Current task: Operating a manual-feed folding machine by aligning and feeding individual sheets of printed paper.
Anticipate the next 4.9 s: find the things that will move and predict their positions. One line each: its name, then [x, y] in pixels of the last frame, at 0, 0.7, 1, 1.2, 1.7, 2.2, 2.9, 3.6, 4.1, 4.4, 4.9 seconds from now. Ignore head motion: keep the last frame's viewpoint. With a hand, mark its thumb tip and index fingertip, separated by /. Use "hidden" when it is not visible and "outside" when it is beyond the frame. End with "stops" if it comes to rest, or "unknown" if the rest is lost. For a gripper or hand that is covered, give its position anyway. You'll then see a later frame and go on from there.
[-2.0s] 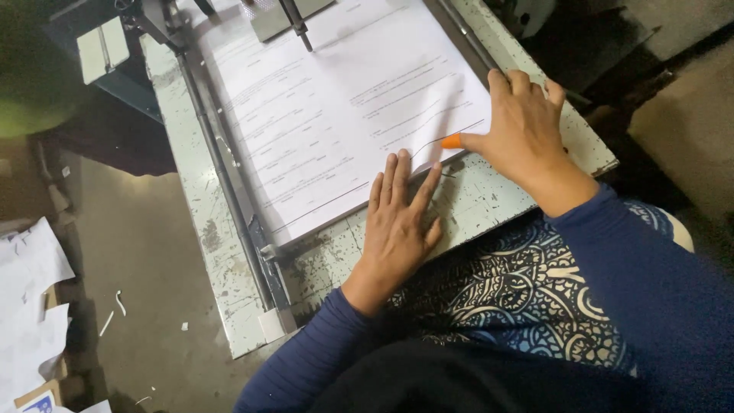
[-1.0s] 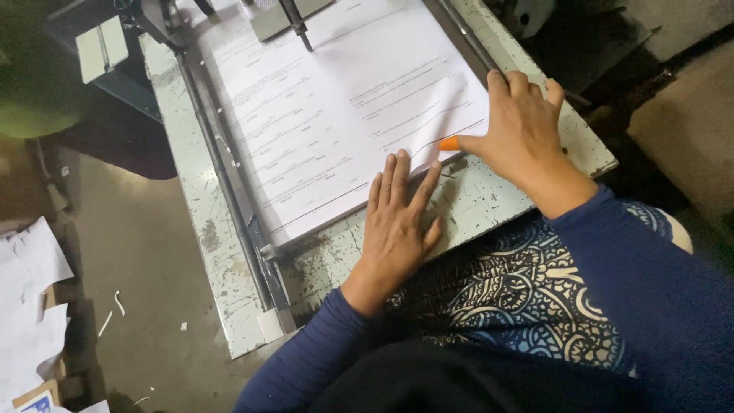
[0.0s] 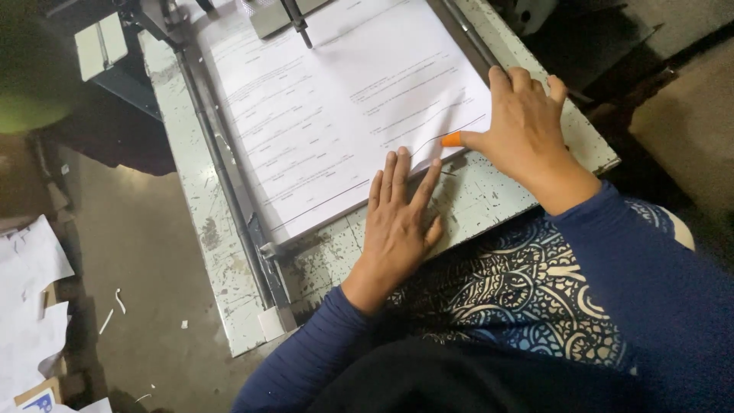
left hand: [440, 217]/[437, 162] [439, 220]/[436, 161] [441, 217]/[436, 160] [440, 218]/[435, 160] [441, 217]/[436, 161] [441, 218]/[433, 160] [438, 223]/[433, 163] [438, 226]/[430, 166] [440, 232]/[437, 165] [446, 231]/[440, 167] [446, 224]/[438, 161]
right hand: [442, 140]/[493, 71] [451, 142]/[493, 70] [441, 140]/[495, 68] [454, 140]/[493, 70] [458, 139]/[494, 69] [457, 139]/[494, 69] [456, 143]/[493, 74] [446, 145]/[497, 82] [447, 143]/[497, 90] [463, 145]/[496, 85] [459, 145]/[498, 69]

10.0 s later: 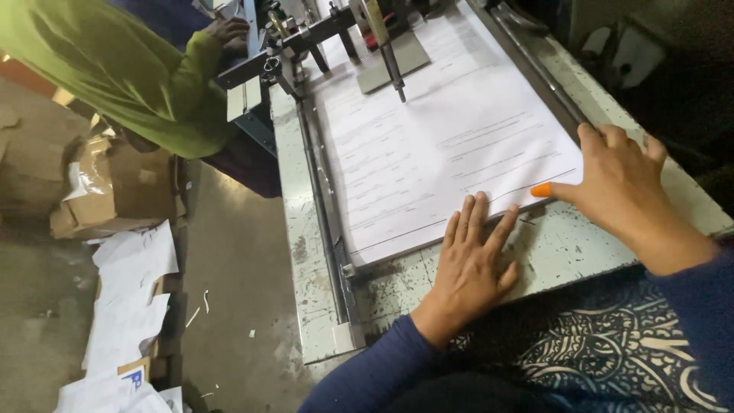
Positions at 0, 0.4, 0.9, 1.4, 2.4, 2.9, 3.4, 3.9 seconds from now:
right hand: [536, 192]/[585, 127] [538, 193]/[582, 130] [539, 191]/[583, 125] [540, 191]/[585, 127] [541, 191]/[587, 125] [535, 185]/[584, 125] [552, 188]/[589, 128] [545, 188]/[587, 127]

